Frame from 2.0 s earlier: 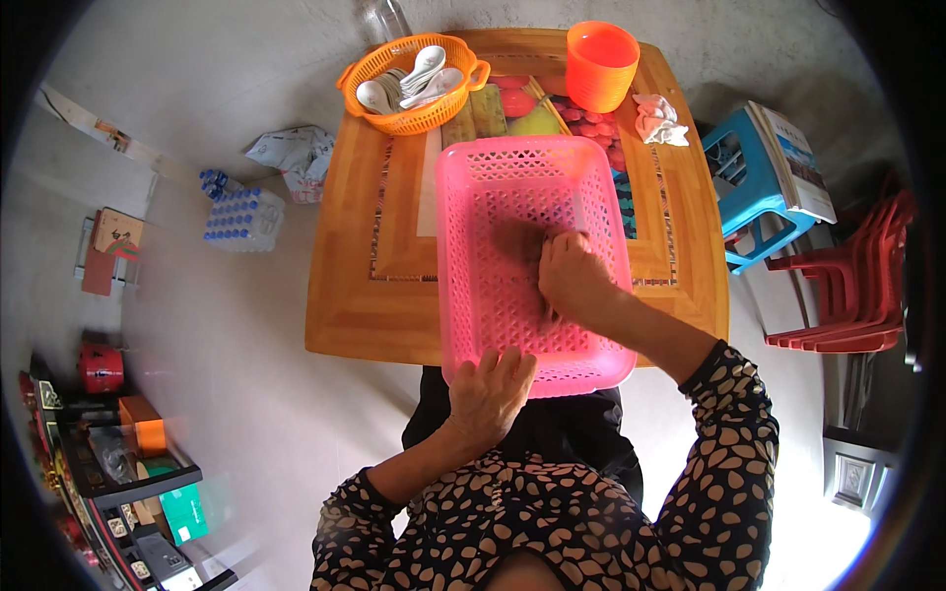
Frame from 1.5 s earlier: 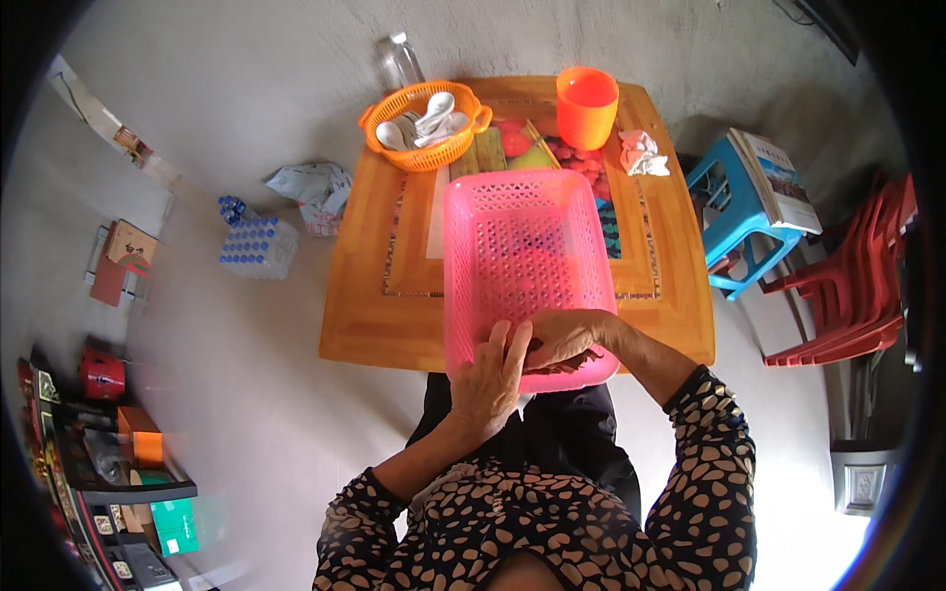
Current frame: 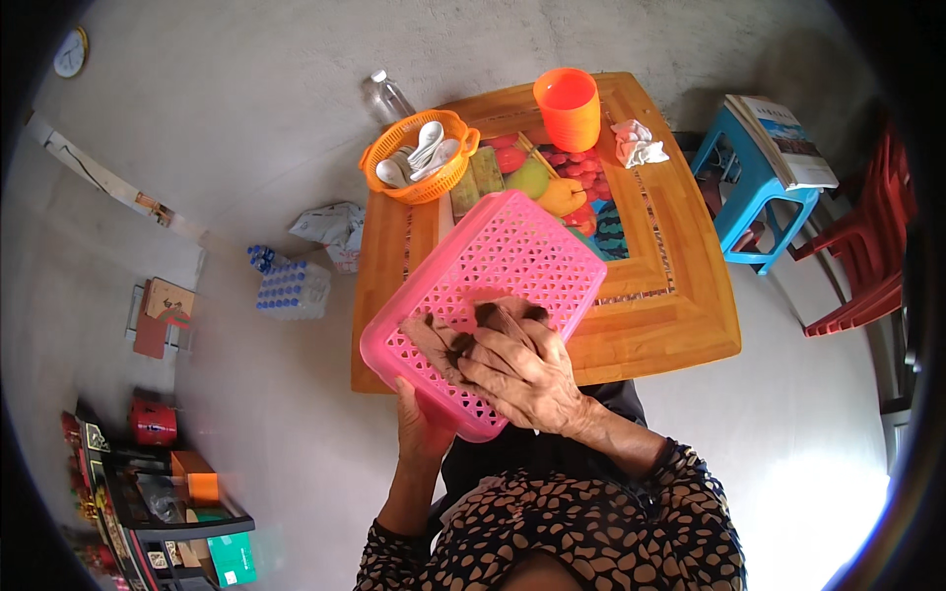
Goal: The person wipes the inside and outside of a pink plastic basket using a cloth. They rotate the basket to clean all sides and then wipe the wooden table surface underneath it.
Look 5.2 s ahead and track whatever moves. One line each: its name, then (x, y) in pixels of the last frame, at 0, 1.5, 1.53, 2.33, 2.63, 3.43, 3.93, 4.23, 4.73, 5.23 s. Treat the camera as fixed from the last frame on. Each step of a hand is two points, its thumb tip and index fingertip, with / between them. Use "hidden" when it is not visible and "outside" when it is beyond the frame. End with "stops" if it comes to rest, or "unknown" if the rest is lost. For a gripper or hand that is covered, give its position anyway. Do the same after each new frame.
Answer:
pink plastic basket: (482, 307) (485, 311) (485, 308) (489, 296) (490, 286) (502, 297) (498, 290) (511, 279) (530, 301) (528, 294)
brown cloth: (466, 337) (509, 230) (500, 242) (577, 252) (496, 356) (506, 277) (532, 261) (565, 274) (595, 264) (522, 307)
left hand: (394, 374)/(429, 344) (407, 375)/(435, 340) (406, 375)/(434, 340) (410, 364)/(433, 328) (412, 359)/(436, 326) (443, 365)/(446, 340) (444, 373)/(439, 345) (480, 391)/(462, 362) (494, 410)/(471, 382) (494, 406)/(465, 363)
right hand: (487, 386)/(468, 364) (517, 263)/(508, 234) (508, 277)/(497, 248) (585, 302)/(591, 263) (520, 408)/(508, 373) (508, 297)/(500, 269) (537, 275)/(534, 255) (568, 293)/(560, 272) (581, 250)/(571, 227) (532, 330)/(519, 312)

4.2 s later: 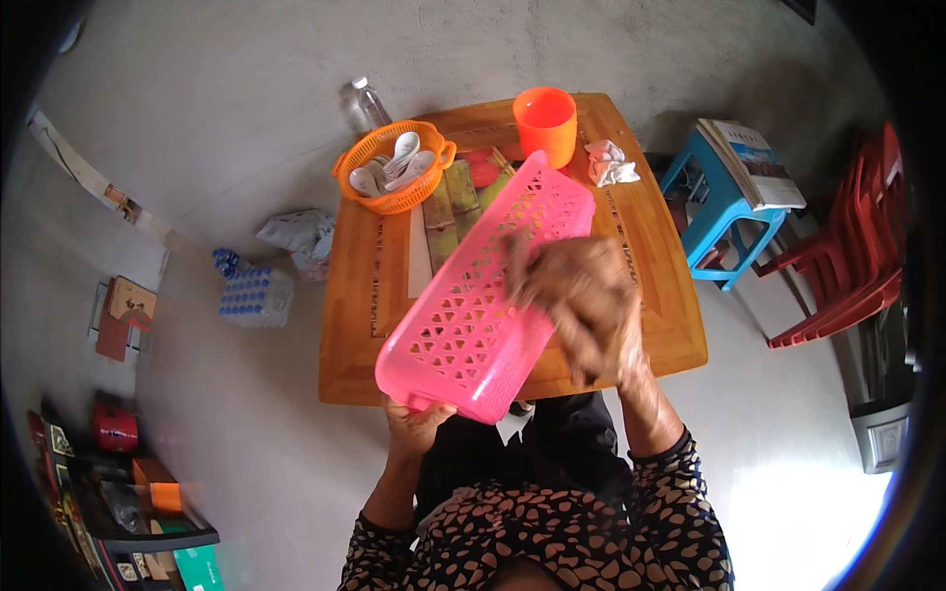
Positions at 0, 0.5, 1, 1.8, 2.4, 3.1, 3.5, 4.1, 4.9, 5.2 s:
pink plastic basket: (485, 293) (503, 314) (502, 307) (510, 311) (499, 307) (496, 298) (485, 269) (467, 273) (440, 258) (420, 259)
brown cloth: (544, 288) (572, 279) (502, 320) (567, 255) (496, 342) (542, 311) (483, 294) (466, 264) (438, 302) (439, 360)
left hand: (454, 403)/(435, 375) (467, 422)/(444, 394) (469, 418)/(438, 375) (474, 418)/(461, 406) (455, 426)/(435, 398) (486, 376)/(478, 364) (426, 316)/(471, 285) (421, 312)/(452, 264) (380, 318)/(427, 275) (343, 329)/(392, 288)
right hand: (546, 307)/(539, 286) (558, 266)/(550, 243) (511, 342)/(499, 324) (565, 253)/(565, 234) (510, 352)/(493, 318) (514, 284)/(504, 260) (504, 335)/(479, 308) (475, 282)/(467, 247) (456, 333)/(443, 304) (458, 392)/(437, 376)

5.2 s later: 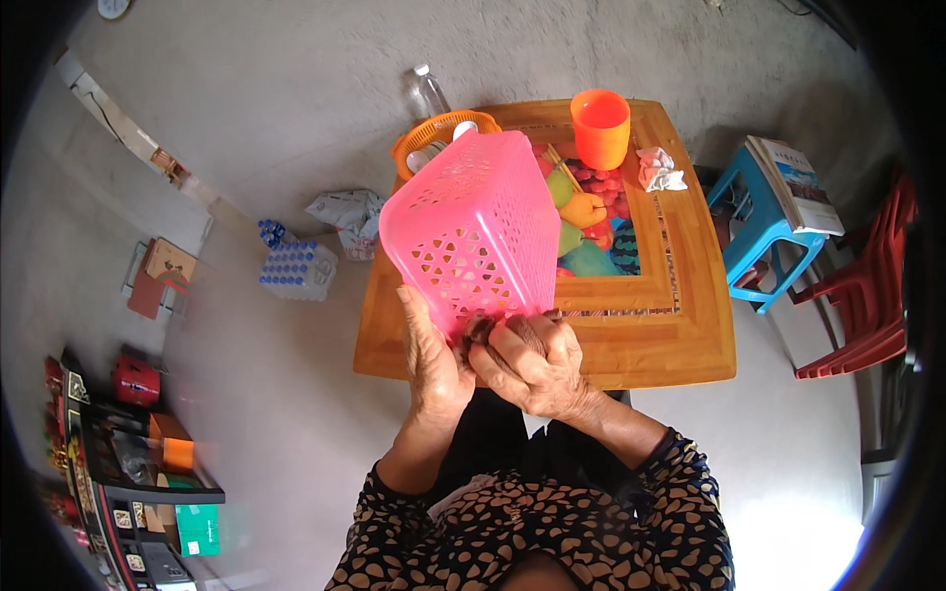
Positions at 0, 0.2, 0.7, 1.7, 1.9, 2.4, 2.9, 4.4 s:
pink plastic basket: (473, 236) (466, 243) (495, 281) (492, 294) (495, 299) (492, 303) (514, 310) (526, 327)
brown cloth: (480, 334) (487, 353) (499, 360) (552, 301) (537, 325) (583, 262) (488, 337) (544, 260)
left hand: (392, 294)/(442, 262) (381, 298)/(424, 263) (402, 322)/(435, 304) (415, 345)/(445, 327) (421, 345)/(452, 334) (423, 351)/(457, 336) (433, 356)/(472, 348) (448, 355)/(483, 339)
right hand: (494, 369)/(477, 348) (505, 385)/(488, 370) (501, 383)/(503, 371) (528, 333)/(553, 294) (528, 341)/(547, 310) (591, 249)/(597, 231) (503, 358)/(509, 331) (546, 236)/(536, 225)

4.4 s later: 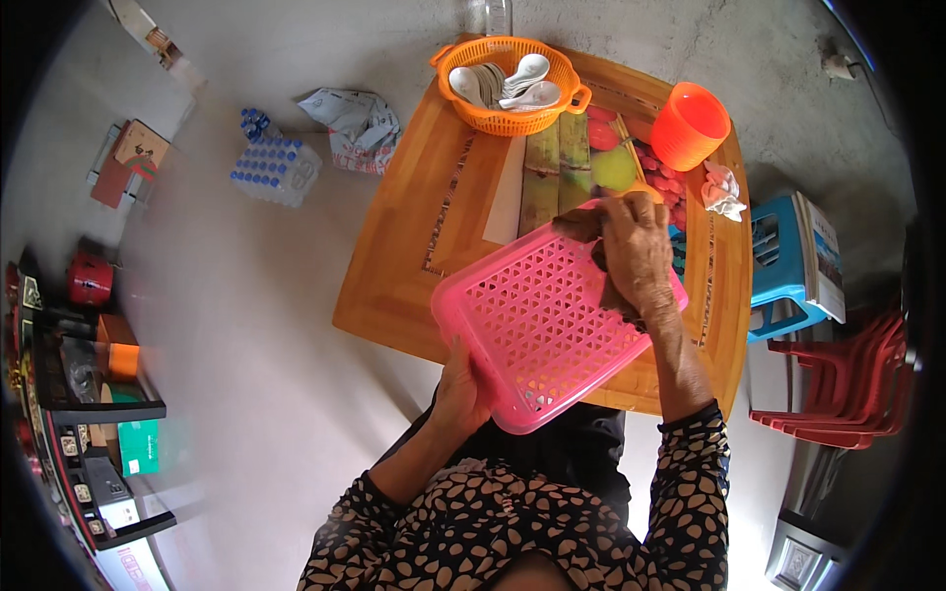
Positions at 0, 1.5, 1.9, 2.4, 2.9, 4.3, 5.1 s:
pink plastic basket: (553, 318) (531, 298) (537, 306) (553, 309) (509, 249) (456, 235) (450, 230)
brown cloth: (599, 251) (625, 245) (657, 362) (643, 295) (678, 343) (643, 239) (594, 231)
left hand: (457, 330)/(496, 315) (445, 298)/(445, 278) (454, 297)/(457, 279) (454, 308)/(471, 285) (470, 366)/(453, 349) (414, 354)/(422, 350) (443, 407)/(417, 370)
right hand: (609, 225)/(602, 208) (631, 270)/(623, 255) (660, 368)/(655, 353) (638, 338)/(647, 312) (705, 330)/(713, 314) (663, 218)/(677, 196) (597, 240)/(593, 211)

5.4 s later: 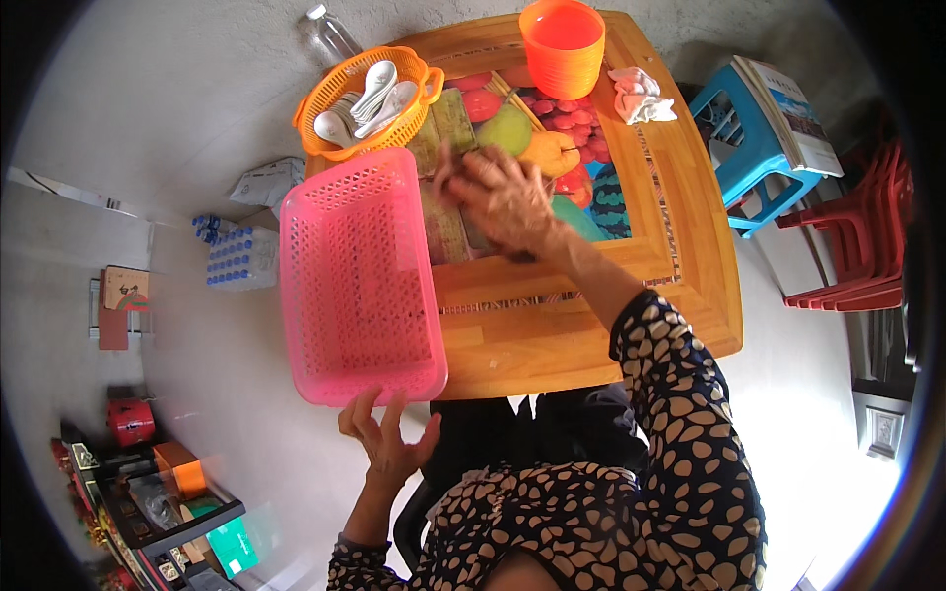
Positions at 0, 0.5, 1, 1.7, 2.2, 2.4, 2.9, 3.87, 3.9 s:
brown cloth: (470, 195) (502, 319) (666, 241) (578, 307) (681, 243) (677, 186) (602, 199) (672, 239) (672, 231)
left hand: (427, 414)/(400, 393) (400, 394)/(395, 381) (470, 441)/(465, 430) (520, 386)/(515, 363) (523, 360)/(511, 335) (527, 359)/(512, 336) (534, 355)/(517, 333) (525, 367)/(512, 344) (525, 366)/(513, 344)
right hand: (475, 211)/(457, 186) (519, 340)/(500, 310) (669, 238)/(670, 214) (599, 352)/(601, 315) (684, 251)/(689, 217) (686, 196)/(689, 166) (613, 214)/(611, 186) (684, 260)/(683, 230) (683, 252)/(682, 221)

